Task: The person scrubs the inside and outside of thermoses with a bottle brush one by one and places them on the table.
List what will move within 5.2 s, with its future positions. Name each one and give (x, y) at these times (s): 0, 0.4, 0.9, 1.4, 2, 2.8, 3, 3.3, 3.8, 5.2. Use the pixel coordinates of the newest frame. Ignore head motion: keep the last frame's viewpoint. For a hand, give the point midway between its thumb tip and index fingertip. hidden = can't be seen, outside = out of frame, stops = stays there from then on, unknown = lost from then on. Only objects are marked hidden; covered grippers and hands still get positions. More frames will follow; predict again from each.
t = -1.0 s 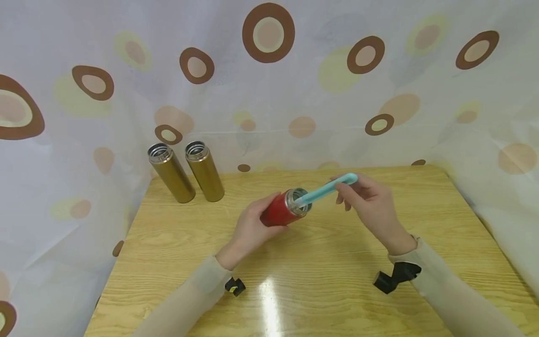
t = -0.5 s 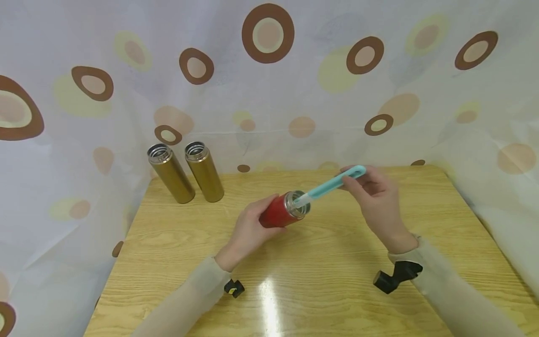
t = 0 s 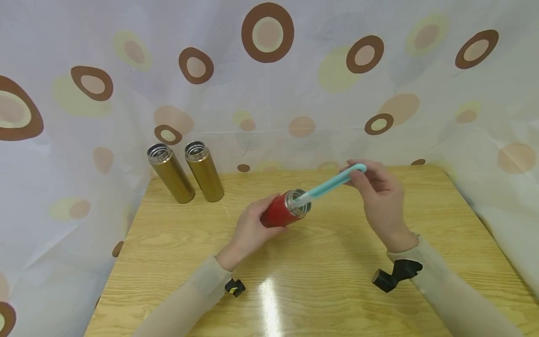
right hand: (353, 169) (349, 174) (352, 173) (351, 175) (355, 171) (346, 179) (355, 172) (365, 165) (346, 179) (360, 171)

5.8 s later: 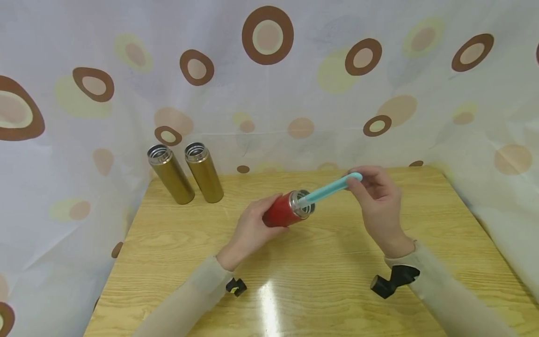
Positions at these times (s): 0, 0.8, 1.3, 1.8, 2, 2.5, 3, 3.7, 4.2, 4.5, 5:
right hand: (352, 176) (368, 166) (347, 181) (365, 166) (355, 174) (351, 177) (361, 170) (366, 169) (347, 182) (353, 178) (357, 175)

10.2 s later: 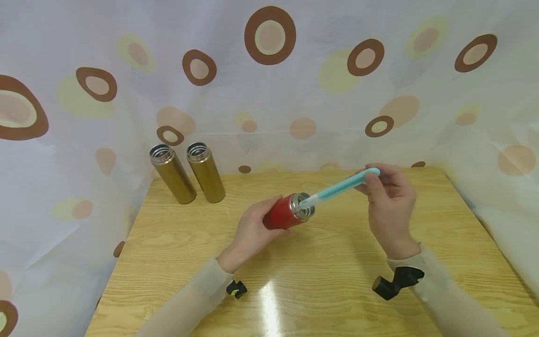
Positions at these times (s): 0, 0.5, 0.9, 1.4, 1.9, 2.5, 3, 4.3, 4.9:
right hand: (366, 171) (349, 183) (365, 172) (348, 183) (364, 174) (351, 182) (366, 174) (372, 171) (346, 183)

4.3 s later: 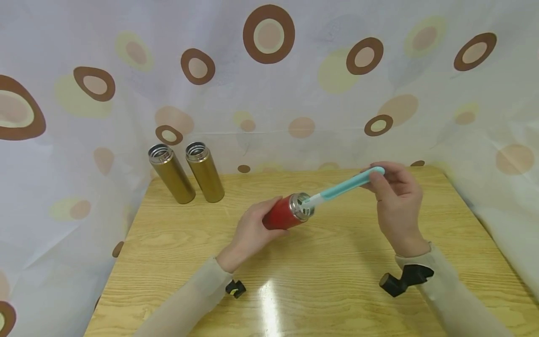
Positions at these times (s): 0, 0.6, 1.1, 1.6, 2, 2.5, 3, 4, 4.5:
red thermos: (286, 213) (289, 212) (284, 210) (288, 211) (288, 212) (283, 211) (278, 210) (273, 209) (271, 209)
bottle brush with blue handle and yellow sponge: (330, 193) (320, 198) (330, 190) (318, 196) (320, 197) (331, 192) (333, 188) (338, 184) (341, 183)
left hand: (292, 212) (293, 212) (290, 211) (292, 211) (292, 211) (288, 212) (284, 211) (280, 210) (279, 210)
right hand: (371, 171) (346, 183) (369, 168) (340, 184) (338, 185) (362, 175) (366, 168) (375, 165) (382, 162)

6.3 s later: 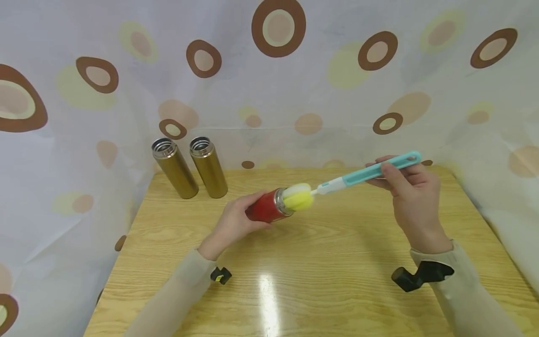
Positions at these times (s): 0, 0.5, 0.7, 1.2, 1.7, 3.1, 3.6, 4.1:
bottle brush with blue handle and yellow sponge: (349, 180) (351, 178) (352, 178) (355, 177) (362, 175) (364, 176) (367, 176) (396, 170)
right hand: (382, 164) (385, 162) (386, 161) (391, 160) (397, 159) (402, 159) (406, 157) (441, 151)

